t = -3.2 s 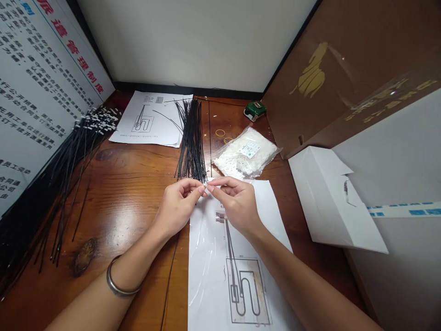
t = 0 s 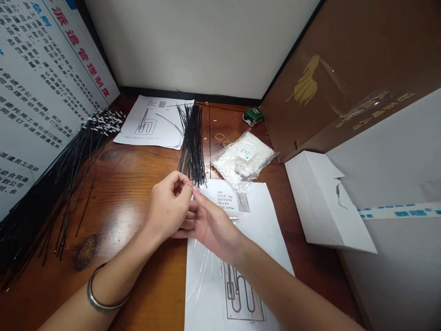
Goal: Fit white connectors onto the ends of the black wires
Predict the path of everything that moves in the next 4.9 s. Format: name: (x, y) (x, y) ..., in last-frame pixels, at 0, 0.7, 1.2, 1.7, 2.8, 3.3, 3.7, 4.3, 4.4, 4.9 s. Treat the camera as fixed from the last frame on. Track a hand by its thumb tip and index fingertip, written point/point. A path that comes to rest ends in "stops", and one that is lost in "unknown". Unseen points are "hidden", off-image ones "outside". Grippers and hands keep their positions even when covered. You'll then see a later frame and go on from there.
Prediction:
thin black wire: (191, 186) (198, 212) (199, 239) (189, 234) (175, 240) (178, 240) (178, 241) (170, 249) (170, 249) (173, 246)
left hand: (189, 186)/(189, 192) (190, 228)/(187, 237) (188, 179)/(193, 187) (191, 180)/(192, 182) (189, 172)/(186, 180) (187, 174)/(183, 182) (187, 174)/(184, 181) (190, 180)/(186, 188) (190, 182)/(185, 191) (188, 178)/(188, 181)
right hand: (195, 183)/(175, 212) (193, 192)/(192, 197) (193, 208)/(185, 214) (185, 248)/(197, 257) outside/(179, 330) (170, 296)/(185, 304) (166, 317)/(186, 318) (198, 136)/(188, 148) (200, 129)/(188, 147) (222, 141)/(217, 148)

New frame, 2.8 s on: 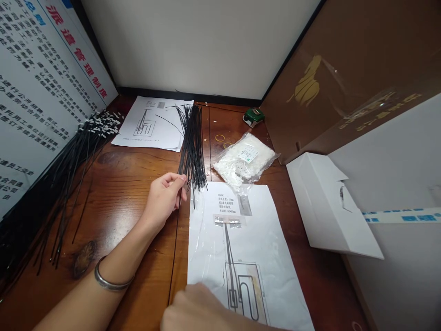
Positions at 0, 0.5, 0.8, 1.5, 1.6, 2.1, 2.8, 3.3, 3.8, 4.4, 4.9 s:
thin black wire: (175, 246) (178, 246) (178, 248) (170, 257) (170, 257) (173, 253) (170, 252) (170, 252) (163, 253) (161, 253) (171, 251)
small white connector: hidden hidden hidden hidden hidden hidden hidden (246, 162) (199, 177) stops
left hand: (189, 176)/(186, 184) (187, 178)/(183, 186) (187, 178)/(184, 185) (190, 184)/(186, 192) (191, 186)/(185, 195) (188, 182)/(188, 185) (194, 178)/(194, 183) (196, 182)/(198, 183) (199, 184)/(195, 185) (198, 184)/(197, 186) (203, 180)/(198, 185)
right hand: outside (170, 307)/(186, 314) (167, 329)/(187, 328) (198, 138)/(188, 150) (200, 131)/(187, 149) (223, 143)/(218, 150) (247, 173)/(239, 171) (248, 164)/(242, 165) (199, 178)/(199, 177) stops

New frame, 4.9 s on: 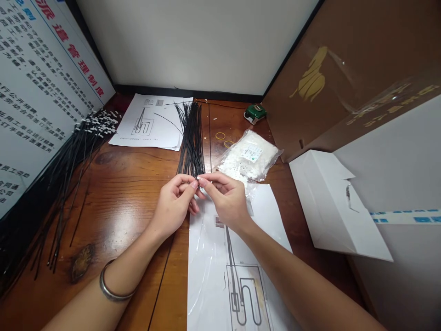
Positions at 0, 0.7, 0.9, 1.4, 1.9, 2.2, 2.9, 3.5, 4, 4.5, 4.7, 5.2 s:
thin black wire: (170, 256) (171, 256) (170, 257) (172, 259) (166, 256) (159, 257) (172, 257) (168, 259) stops
right hand: (200, 181)/(197, 180) (200, 182)/(196, 182) (202, 180)/(199, 180) (201, 183)/(198, 183) (205, 177)/(201, 179) (208, 173)/(204, 174) (201, 178)/(196, 178) (202, 179)/(199, 181) (201, 181)/(198, 183) (201, 181)/(198, 182) (202, 181)/(198, 182) (201, 183)/(198, 186)

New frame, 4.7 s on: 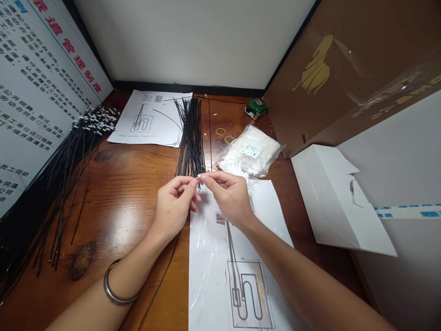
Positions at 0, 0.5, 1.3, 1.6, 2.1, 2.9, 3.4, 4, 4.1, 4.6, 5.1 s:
thin black wire: (172, 257) (170, 257) (167, 257) (167, 257) (166, 257) (167, 258) (163, 258) (162, 258) stops
right hand: (202, 177)/(199, 178) (201, 179)/(198, 182) (202, 180)/(198, 182) (202, 179)/(198, 182) (203, 180)/(198, 182) (205, 182)/(197, 185) (204, 182)/(197, 185) (206, 184)/(200, 185) (206, 184)/(200, 185) (206, 186)/(200, 189) (205, 186)/(199, 190)

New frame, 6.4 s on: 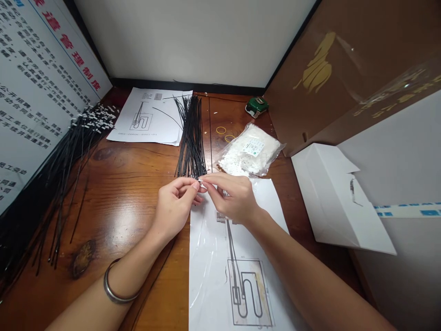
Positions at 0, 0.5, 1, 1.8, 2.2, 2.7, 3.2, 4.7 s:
thin black wire: (168, 256) (186, 259) (184, 257) (174, 252) (173, 247) hidden hidden hidden
small white connector: (201, 180) (200, 180) (201, 180) (201, 179) (219, 161) hidden hidden hidden
left hand: (203, 183)/(202, 187) (203, 184)/(205, 191) (202, 184)/(203, 190) (202, 183)/(203, 188) (208, 190)/(210, 190) (110, 142)/(115, 133) (181, 173)/(170, 181) (203, 238)/(201, 242)
right hand: (209, 183)/(199, 184) (210, 183)/(199, 185) (209, 183)/(200, 186) (208, 182)/(200, 184) (226, 164)/(218, 163) (260, 166)/(254, 169) (256, 173)/(249, 176) (251, 168)/(248, 171)

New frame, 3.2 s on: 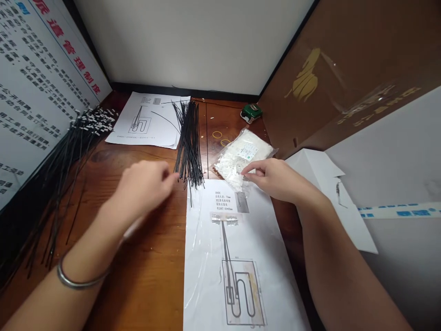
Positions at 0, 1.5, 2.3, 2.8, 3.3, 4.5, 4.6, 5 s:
thin black wire: hidden (192, 195) (212, 221) (219, 225) (248, 245) (167, 241) (165, 242) (190, 260)
small white connector: hidden hidden (242, 166) (234, 172) (213, 193) (198, 184) (200, 182) (194, 201)
left hand: (179, 175)/(168, 183) (199, 238)/(197, 242) (226, 296)/(226, 312) (227, 299)/(228, 314) unknown
right hand: (250, 176)/(244, 179) (246, 171)/(243, 175) (247, 167)/(243, 170) (232, 173)/(233, 177) (211, 192)/(216, 197) (198, 182)/(201, 189) (199, 181)/(201, 186) (193, 202)/(198, 207)

